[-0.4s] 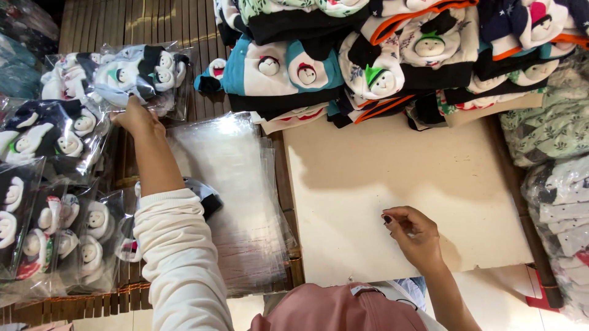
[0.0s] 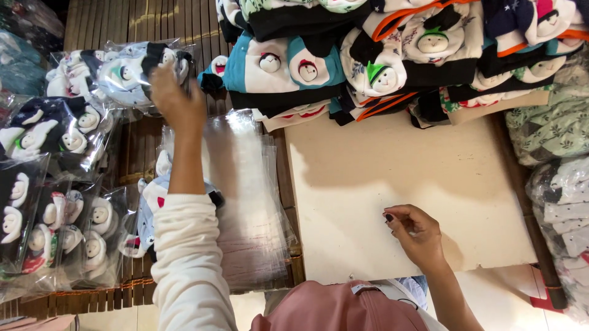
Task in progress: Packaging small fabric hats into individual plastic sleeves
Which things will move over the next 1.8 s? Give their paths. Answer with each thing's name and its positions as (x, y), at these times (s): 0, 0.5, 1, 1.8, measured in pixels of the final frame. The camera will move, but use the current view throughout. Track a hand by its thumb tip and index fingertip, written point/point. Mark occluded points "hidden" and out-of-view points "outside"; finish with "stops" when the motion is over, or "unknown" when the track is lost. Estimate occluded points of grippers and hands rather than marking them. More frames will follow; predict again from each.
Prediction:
small teal and white penguin mitten with black cuff: (214, 74) (169, 42) (267, 57) (271, 78)
left hand: (192, 85)/(166, 58) (166, 72)/(161, 58) (250, 59)/(253, 52) (228, 202)/(212, 175)

